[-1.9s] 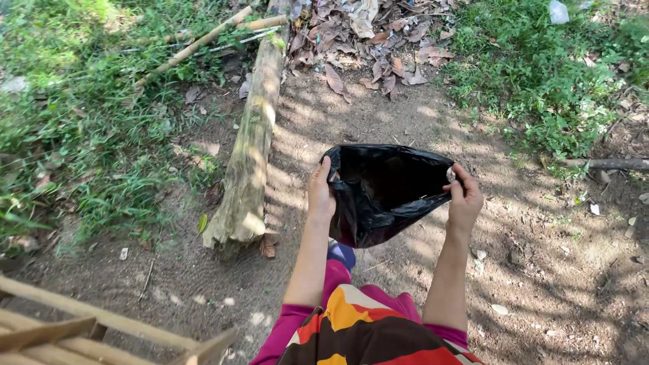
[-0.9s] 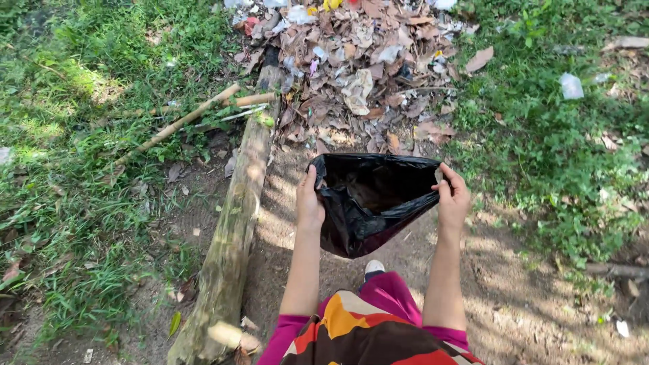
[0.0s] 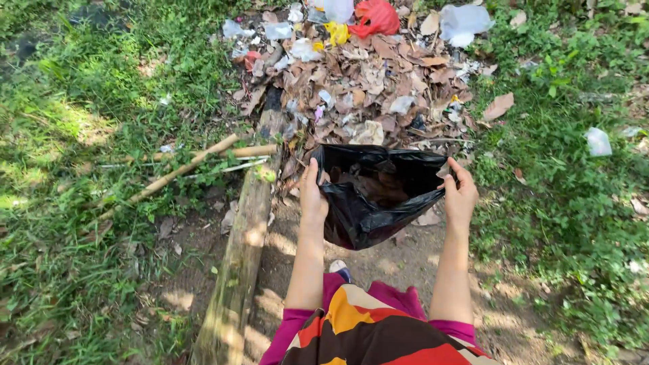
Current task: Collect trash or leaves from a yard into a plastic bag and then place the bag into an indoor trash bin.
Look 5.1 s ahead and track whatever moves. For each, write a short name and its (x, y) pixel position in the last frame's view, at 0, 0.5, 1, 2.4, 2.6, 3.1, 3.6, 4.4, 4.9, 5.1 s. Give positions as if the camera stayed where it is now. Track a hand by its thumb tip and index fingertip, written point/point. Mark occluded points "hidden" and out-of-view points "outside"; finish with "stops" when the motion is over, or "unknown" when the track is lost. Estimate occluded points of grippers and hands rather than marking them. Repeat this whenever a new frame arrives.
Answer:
black plastic bag: (376, 194) (353, 124) (356, 53) (356, 11) (358, 12) (355, 10) (352, 11) (360, 8) (365, 6) (365, 5)
left hand: (311, 161)/(317, 174) (311, 103)/(311, 111) (347, 37)/(347, 33) (327, 55)/(322, 54) (332, 64)/(333, 63) (324, 19)/(326, 17) (326, 1)/(326, 1) (335, 9)/(321, 1) (343, 27)/(341, 37) (341, 16)/(340, 20)
right hand: (448, 176)/(450, 157) (403, 117)/(410, 96) (371, 80)/(362, 50) outside outside outside (364, 1)/outside outside outside outside

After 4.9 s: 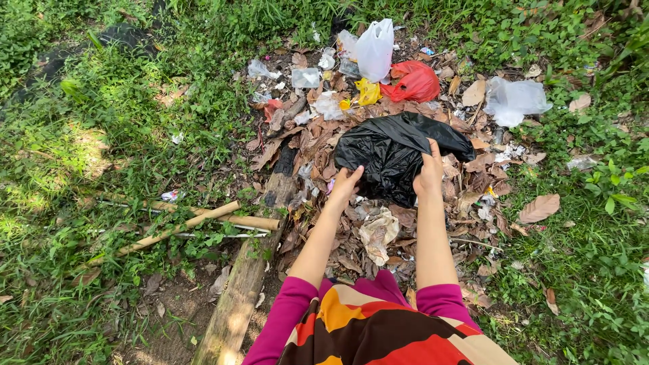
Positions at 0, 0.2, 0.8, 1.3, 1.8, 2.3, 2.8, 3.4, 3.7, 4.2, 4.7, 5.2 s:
black plastic bag: (391, 155) (391, 156) (390, 160) (392, 157) (392, 162) (393, 159) (397, 158) (398, 154) (397, 147) (396, 144) (401, 140) (398, 159)
left hand: (362, 167)/(358, 172) (360, 161)/(359, 163) (356, 156)/(353, 162) (354, 154)/(356, 154) (357, 153)/(359, 155) (359, 149)/(358, 153) (362, 145)/(356, 150) (361, 141)/(355, 145) (360, 139)/(353, 145) (358, 139)/(352, 142) (365, 132)/(358, 138) (366, 140)/(363, 144)
right hand: (421, 143)/(422, 138) (424, 146)/(421, 137) (435, 147)/(433, 133) (434, 142)/(432, 129) (437, 145)/(436, 132) (440, 141)/(434, 129) (445, 141)/(439, 130) (449, 141)/(446, 127) (448, 129)/(447, 114) (445, 131)/(443, 117) (451, 133)/(447, 121) (443, 140)/(446, 136)

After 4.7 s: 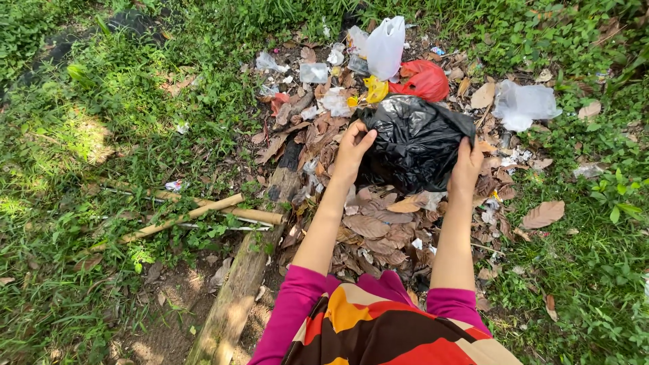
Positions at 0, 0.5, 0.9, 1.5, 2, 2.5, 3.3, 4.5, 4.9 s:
black plastic bag: (412, 142) (407, 161) (408, 164) (396, 172) (436, 169) (421, 171) (360, 204) outside outside
left hand: (375, 133)/(367, 138) (375, 140)/(371, 144) (383, 145)/(373, 121) (368, 144)/(364, 132) (363, 146)/(362, 136) (364, 160)/(364, 151) (333, 212)/(329, 203) outside outside
right hand: (463, 137)/(459, 125) (453, 143)/(456, 140) (451, 146)/(463, 134) (430, 150)/(431, 144) (467, 140)/(467, 137) (474, 154)/(476, 149) (356, 194)/(351, 189) outside outside

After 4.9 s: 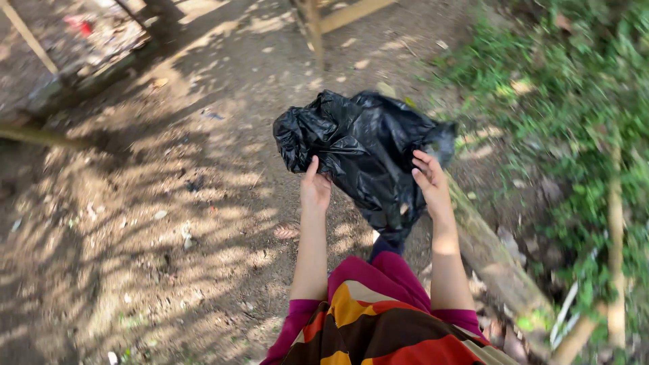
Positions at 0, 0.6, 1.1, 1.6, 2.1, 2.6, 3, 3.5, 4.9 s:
black plastic bag: (367, 152) (330, 95) (291, 58) (242, 23) outside outside outside outside outside
left hand: (315, 159)/(315, 151) (353, 110)/(346, 97) (299, 62)/(295, 56) (228, 38)/(220, 35) outside outside outside outside outside
right hand: (414, 171)/(416, 152) (377, 103)/(376, 87) (313, 80)/(309, 66) (279, 15)/(270, 1) outside outside outside outside outside

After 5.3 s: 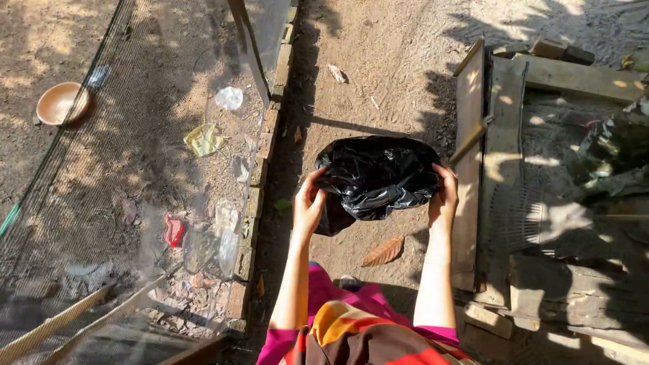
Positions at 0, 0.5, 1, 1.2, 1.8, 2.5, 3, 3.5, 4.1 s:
black plastic bag: (373, 179) (365, 91) (371, 30) (380, 15) outside outside outside outside outside
left hand: (325, 192)/(324, 169) (321, 83)/(323, 62) (330, 33)/(334, 22) (341, 24)/(336, 15) outside outside outside outside outside
right hand: (436, 187)/(435, 165) (421, 89)/(421, 77) (414, 27)/(418, 17) (427, 2)/outside outside outside outside outside outside

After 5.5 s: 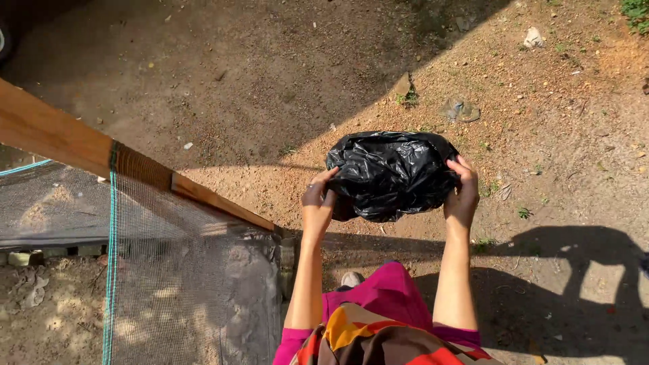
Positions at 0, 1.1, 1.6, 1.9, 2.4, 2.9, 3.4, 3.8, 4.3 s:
black plastic bag: (391, 174) (293, 22) outside outside outside outside outside outside outside
left hand: (330, 190)/(335, 168) (248, 32)/(247, 26) (175, 12)/(175, 11) outside/(155, 3) outside outside outside outside outside
right hand: (447, 177)/(449, 163) (336, 6)/outside outside outside outside outside outside outside outside

